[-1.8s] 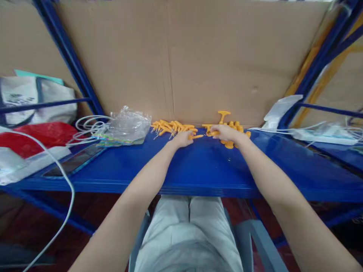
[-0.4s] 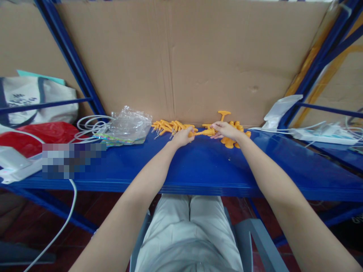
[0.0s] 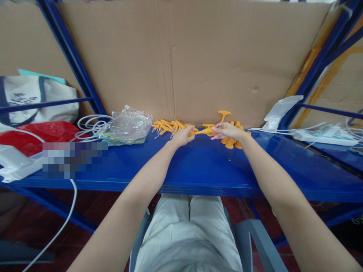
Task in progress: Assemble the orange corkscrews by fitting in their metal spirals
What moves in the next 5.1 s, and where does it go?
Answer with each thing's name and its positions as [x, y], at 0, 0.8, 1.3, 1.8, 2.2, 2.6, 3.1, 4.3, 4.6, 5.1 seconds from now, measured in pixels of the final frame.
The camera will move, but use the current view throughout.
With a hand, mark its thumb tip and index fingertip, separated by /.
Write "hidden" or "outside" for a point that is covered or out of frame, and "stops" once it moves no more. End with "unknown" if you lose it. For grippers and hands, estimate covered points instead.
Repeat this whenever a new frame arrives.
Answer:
right hand: [209, 128]/[211, 132] [208, 131]/[211, 135] [206, 130]/[208, 133] [205, 132]/[210, 136] [208, 124]/[210, 136] [207, 131]/[209, 131] [207, 131]/[209, 134] [202, 128]/[205, 126] [206, 125]/[208, 131] [210, 124]/[209, 131]

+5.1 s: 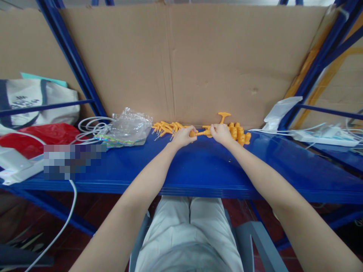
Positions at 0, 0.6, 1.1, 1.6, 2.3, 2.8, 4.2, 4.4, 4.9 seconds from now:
orange T-handle with metal spiral: [197, 134] [195, 131] [207, 117] [205, 126] [210, 125] stops
orange corkscrew sleeve: [208, 132] [206, 130] [217, 119] hidden hidden [212, 134] hidden hidden hidden
orange T-handle with metal spiral: hidden hidden hidden hidden hidden [183, 129] [184, 142] [185, 142] [188, 143]
orange corkscrew sleeve: hidden hidden hidden hidden hidden [226, 137] [211, 138] [209, 139] [206, 140]
left hand: [194, 137]/[195, 132] [192, 134]/[192, 129] [190, 134]/[191, 124] [188, 138]/[188, 133] [187, 134]/[187, 135] [186, 126]/[185, 130] [181, 146]/[182, 141] [178, 148]/[181, 144] [182, 146]/[185, 146]
right hand: [210, 125]/[209, 133] [206, 128]/[206, 129] [215, 123]/[214, 116] [207, 131]/[202, 128] [208, 134]/[203, 127] [224, 129]/[223, 132] [210, 144]/[209, 141] [212, 140]/[207, 139] [207, 143]/[203, 140]

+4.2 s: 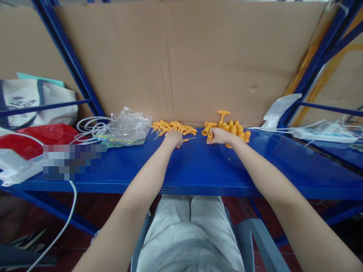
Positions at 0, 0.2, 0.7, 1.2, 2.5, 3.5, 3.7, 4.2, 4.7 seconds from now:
orange T-handle with metal spiral: [183, 141] [184, 141] [188, 142] [192, 138] [192, 134] [192, 134] [191, 134] [199, 130] [205, 120]
orange corkscrew sleeve: [210, 137] [208, 137] [205, 139] [204, 136] [205, 133] [203, 133] [204, 133] [210, 124] [215, 118]
left hand: [181, 145]/[181, 140] [178, 147]/[180, 143] [181, 145]/[184, 145] [188, 141]/[189, 137] [189, 138]/[190, 133] [191, 136]/[189, 133] [191, 136]/[190, 132] [192, 136]/[193, 127] [190, 140]/[190, 140]
right hand: [209, 142]/[208, 140] [211, 139]/[207, 137] [206, 142]/[203, 139] [206, 140]/[200, 134] [205, 127]/[206, 137] [203, 133]/[206, 135] [203, 128]/[206, 136] [211, 117]/[214, 122] [216, 114]/[220, 115]

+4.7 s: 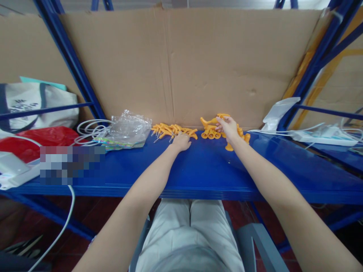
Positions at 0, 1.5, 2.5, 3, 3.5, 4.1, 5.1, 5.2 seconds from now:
orange corkscrew sleeve: [215, 121] hidden [201, 134] stops
orange T-handle with metal spiral: hidden hidden [188, 138] [190, 135] [192, 140] [195, 146] stops
orange corkscrew sleeve: hidden hidden [231, 143] [214, 144] [208, 143] [215, 139] [207, 144] [207, 143]
left hand: [190, 142]/[190, 142] [190, 144]/[190, 146] [187, 141]/[193, 139] [189, 134]/[191, 135] [201, 137]/[194, 143] [199, 147]/[193, 146] [192, 147]/[192, 146] [191, 147]/[192, 145]
right hand: [216, 117]/[220, 118] [200, 134]/[200, 132] [223, 138]/[229, 139] [212, 149]/[213, 146] [205, 149]/[207, 147] [219, 140]/[213, 140] [210, 146]/[206, 145] [210, 146]/[206, 144]

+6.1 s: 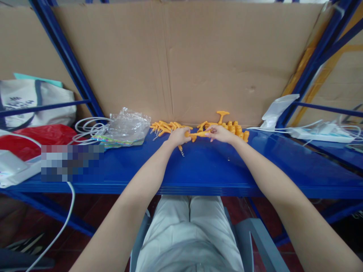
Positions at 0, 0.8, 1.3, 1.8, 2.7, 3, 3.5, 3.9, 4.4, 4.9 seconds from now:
orange T-handle with metal spiral: [192, 134] [192, 135] [191, 135] [190, 135] [192, 132] [201, 116] [197, 118] [203, 120] [202, 123] [198, 126]
orange corkscrew sleeve: [204, 134] [205, 134] [203, 134] [203, 134] [204, 130] [211, 118] [200, 131] [201, 131] [200, 132] [196, 132]
left hand: [189, 138]/[189, 134] [189, 138]/[190, 132] [190, 138]/[189, 134] [190, 138]/[190, 134] [192, 135]/[190, 126] [191, 139]/[193, 133] [186, 140]/[189, 141] stops
right hand: [203, 133]/[205, 133] [205, 129]/[208, 139] [205, 136]/[206, 136] [203, 135]/[204, 135] [206, 128]/[207, 129] [209, 119]/[212, 115] [202, 123]/[199, 121] [206, 125]/[202, 124] [205, 129]/[204, 125] [204, 132]/[201, 131]

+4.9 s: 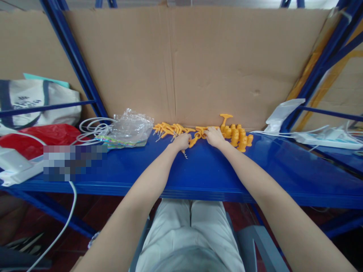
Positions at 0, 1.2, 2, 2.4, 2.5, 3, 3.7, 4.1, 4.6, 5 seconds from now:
orange T-handle with metal spiral: [192, 142] [189, 130] [195, 140] [202, 147] [203, 148] [202, 142] [200, 141] [197, 139] stops
orange corkscrew sleeve: hidden hidden [233, 137] [224, 139] [223, 139] [220, 138] [213, 140] [209, 139] stops
left hand: [187, 143]/[191, 143] [190, 131]/[186, 126] [194, 133]/[192, 130] [199, 144]/[199, 145] [201, 148]/[200, 148] [197, 144]/[198, 141] [196, 142]/[196, 138] [194, 141]/[194, 136] stops
right hand: [207, 134]/[204, 133] [210, 130]/[209, 129] [232, 138]/[233, 134] [224, 139]/[226, 133] [222, 139]/[223, 133] [224, 142]/[219, 138] [213, 142]/[208, 139] [210, 142]/[207, 136] [212, 136]/[209, 140] [211, 135]/[209, 139]

